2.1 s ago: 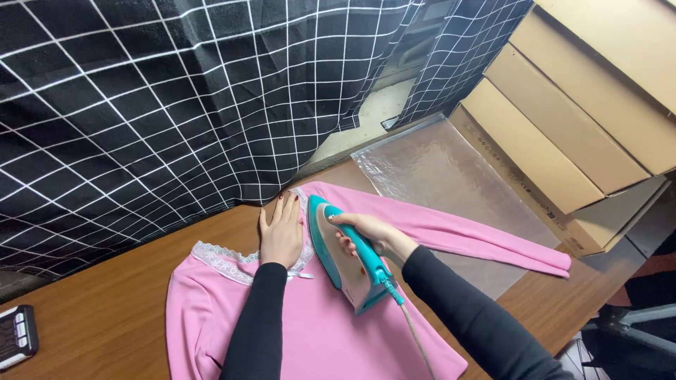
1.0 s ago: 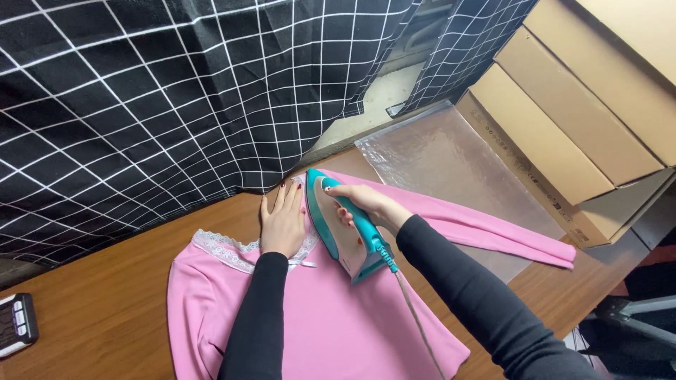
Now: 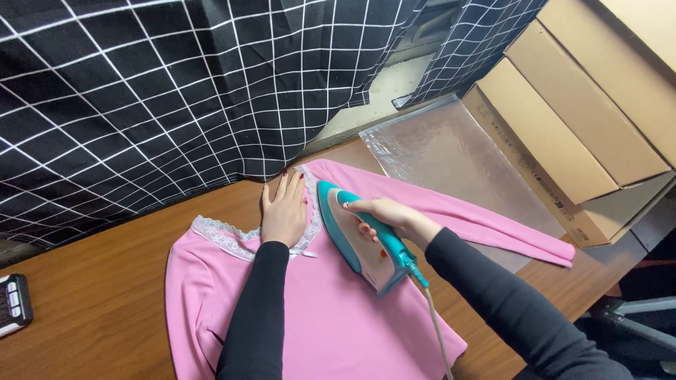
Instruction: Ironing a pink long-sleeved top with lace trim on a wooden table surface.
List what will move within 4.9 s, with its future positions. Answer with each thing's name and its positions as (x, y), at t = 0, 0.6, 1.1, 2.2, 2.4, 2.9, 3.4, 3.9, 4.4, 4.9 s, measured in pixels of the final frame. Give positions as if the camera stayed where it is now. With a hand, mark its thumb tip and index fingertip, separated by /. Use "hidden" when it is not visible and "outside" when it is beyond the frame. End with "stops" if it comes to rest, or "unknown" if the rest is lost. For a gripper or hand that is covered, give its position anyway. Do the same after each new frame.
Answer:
teal and white steam iron: (364, 239) (368, 246) (364, 239) (346, 219) (364, 245) (353, 227) (344, 216) (351, 223) (360, 234) (365, 242)
left hand: (303, 199)/(303, 178) (304, 200)/(304, 178) (303, 201)/(301, 181) (303, 239)/(292, 216) stops
right hand: (345, 211)/(357, 222) (350, 219)/(362, 231) (346, 216)/(361, 227) (326, 186)/(338, 197) (344, 220)/(356, 228) (335, 205)/(341, 207) (326, 190)/(334, 193) (331, 199)/(340, 201) (342, 213)/(351, 215) (349, 223)/(356, 225)

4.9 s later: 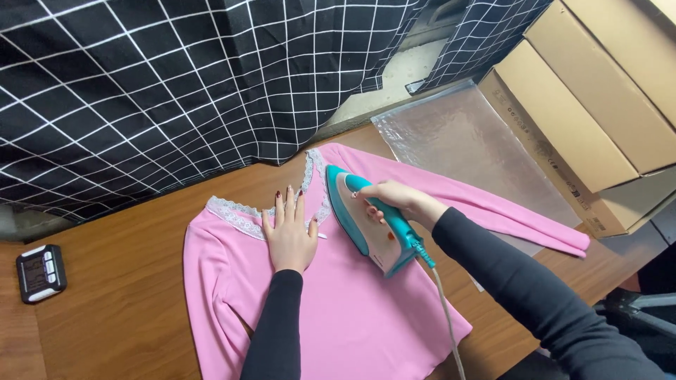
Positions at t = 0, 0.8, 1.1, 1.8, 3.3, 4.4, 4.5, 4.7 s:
teal and white steam iron: (372, 221) (379, 223) (368, 206) (382, 222) (398, 260) (393, 247) (411, 272) (417, 275)
left hand: (312, 219)/(302, 197) (313, 218)/(302, 197) (313, 219)/(303, 197) (314, 219)/(302, 197) (338, 187)/(336, 167) stops
right hand: (356, 202)/(363, 204) (362, 203)/(369, 207) (352, 181)/(359, 187) (369, 199)/(377, 206) (382, 238)/(388, 250) (382, 219)/(389, 231) (399, 248)/(409, 261) (404, 254)/(413, 266)

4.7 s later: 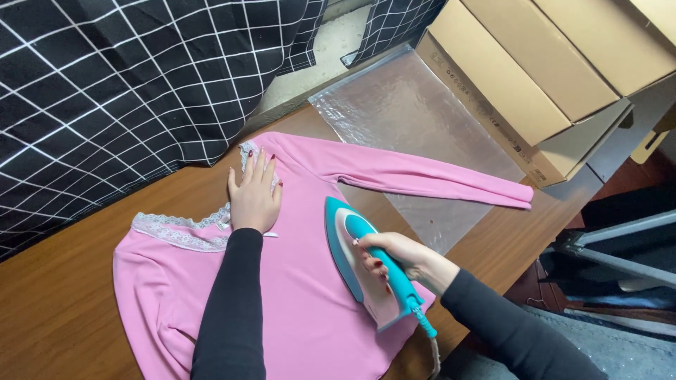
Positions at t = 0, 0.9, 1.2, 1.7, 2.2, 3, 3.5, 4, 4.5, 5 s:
teal and white steam iron: (370, 264) (338, 222) (339, 232) (314, 203) (305, 196) (294, 192) (301, 197) (315, 204) (314, 204) (307, 193)
left hand: (280, 182)/(275, 160) (278, 182)/(274, 160) (276, 182)/(268, 159) (269, 199)/(255, 176) (267, 206)/(255, 183) stops
right hand: (354, 244)/(365, 255) (318, 204)/(328, 211) (321, 214)/(333, 222) (292, 182)/(304, 190) (282, 172)/(295, 178) (269, 168)/(281, 174) (276, 175)/(290, 182) (292, 183)/(305, 189) (290, 182)/(305, 187) (283, 167)/(296, 174)

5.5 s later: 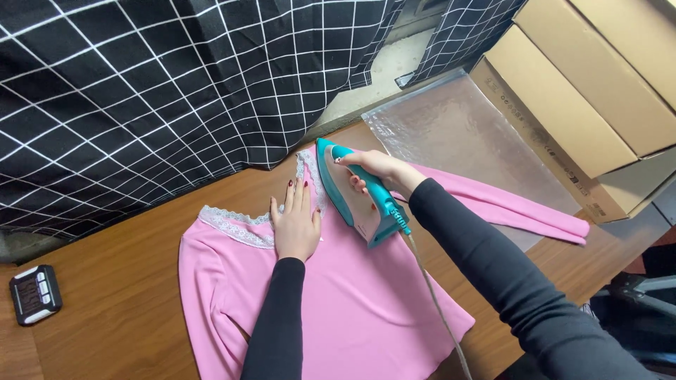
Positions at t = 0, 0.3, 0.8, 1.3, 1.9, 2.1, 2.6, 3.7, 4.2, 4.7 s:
teal and white steam iron: (358, 193) (363, 208) (363, 209) (353, 198) (364, 197) (372, 210) (365, 207) (361, 199) (383, 229) (407, 260)
left hand: (316, 211)/(308, 186) (318, 210)/(308, 186) (317, 211)/(308, 187) (318, 211)/(308, 187) (317, 210)/(309, 187) (317, 211)/(308, 187) (317, 210)/(309, 187) (318, 210)/(309, 187) (319, 206)/(309, 185) (322, 194)/(319, 173)
right hand: (338, 164)/(348, 172) (345, 185)/(355, 192) (344, 186)/(356, 194) (333, 172)/(345, 180) (343, 168)/(355, 177) (352, 186)/(363, 194) (346, 183)/(358, 191) (341, 171)/(351, 180) (367, 208)/(378, 219) (391, 245)/(403, 258)

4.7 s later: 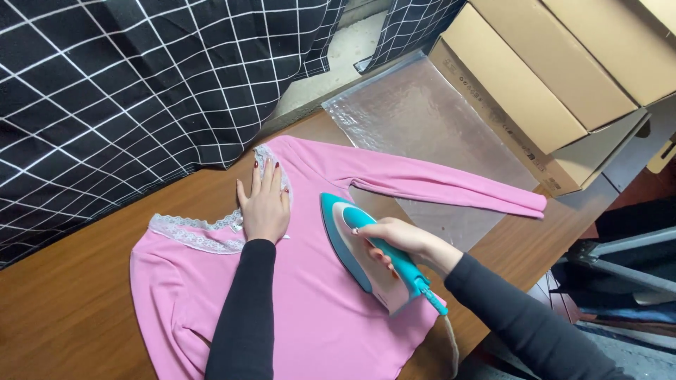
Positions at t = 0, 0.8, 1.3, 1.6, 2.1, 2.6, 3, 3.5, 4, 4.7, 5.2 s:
teal and white steam iron: (372, 252) (383, 263) (377, 256) (382, 262) (406, 294) (380, 258) (403, 292) (406, 295) (395, 280) (420, 306) (435, 320)
left hand: (283, 190)/(279, 167) (294, 189)/(284, 167) (294, 190)/(284, 168) (294, 190)/(283, 168) (295, 191)/(285, 169) (316, 227)/(303, 203) (317, 227)/(304, 203) (316, 228)/(303, 203) (318, 228)/(305, 204) (319, 230)/(305, 205) (322, 262)/(297, 238)
right hand: (355, 238)/(368, 251) (365, 244)/(378, 258) (359, 238)/(371, 250) (365, 242)/(377, 255) (389, 280)/(406, 297) (360, 232)/(370, 244) (384, 271)/(394, 283) (388, 274)/(402, 288) (374, 256)/(386, 268) (405, 289)/(421, 306) (418, 306)/(431, 322)

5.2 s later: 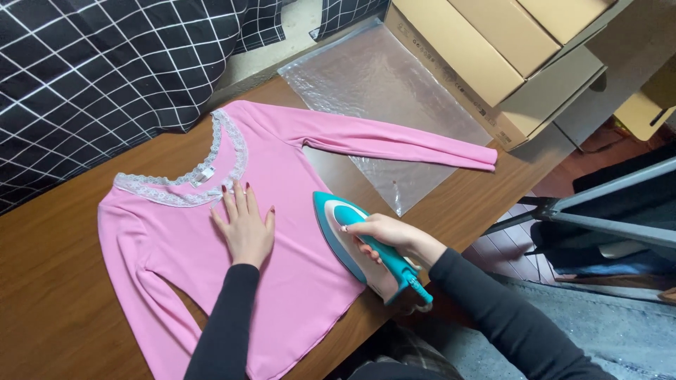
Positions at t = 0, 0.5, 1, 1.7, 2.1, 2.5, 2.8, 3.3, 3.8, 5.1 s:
teal and white steam iron: (362, 246) (376, 264) (354, 256) (342, 276) (304, 241) (262, 192) (253, 170) (252, 161) stops
left hand: (272, 209)/(249, 189) (270, 230)/(246, 210) (272, 242)/(248, 221) (262, 267)/(241, 241) (258, 269)/(237, 241) (256, 268)/(234, 240) (255, 266)/(234, 238) (220, 204)/(227, 196) (249, 130)/(268, 141) (241, 119)/(250, 139)
right hand: (344, 232)/(355, 245) (360, 251)/(371, 263) (334, 239)/(348, 251) (325, 262)/(336, 275) (278, 218)/(296, 229) (230, 157)/(246, 169) (219, 136)/(232, 153) (248, 98)/(264, 102) (247, 119)/(231, 108) (246, 119)/(232, 111)

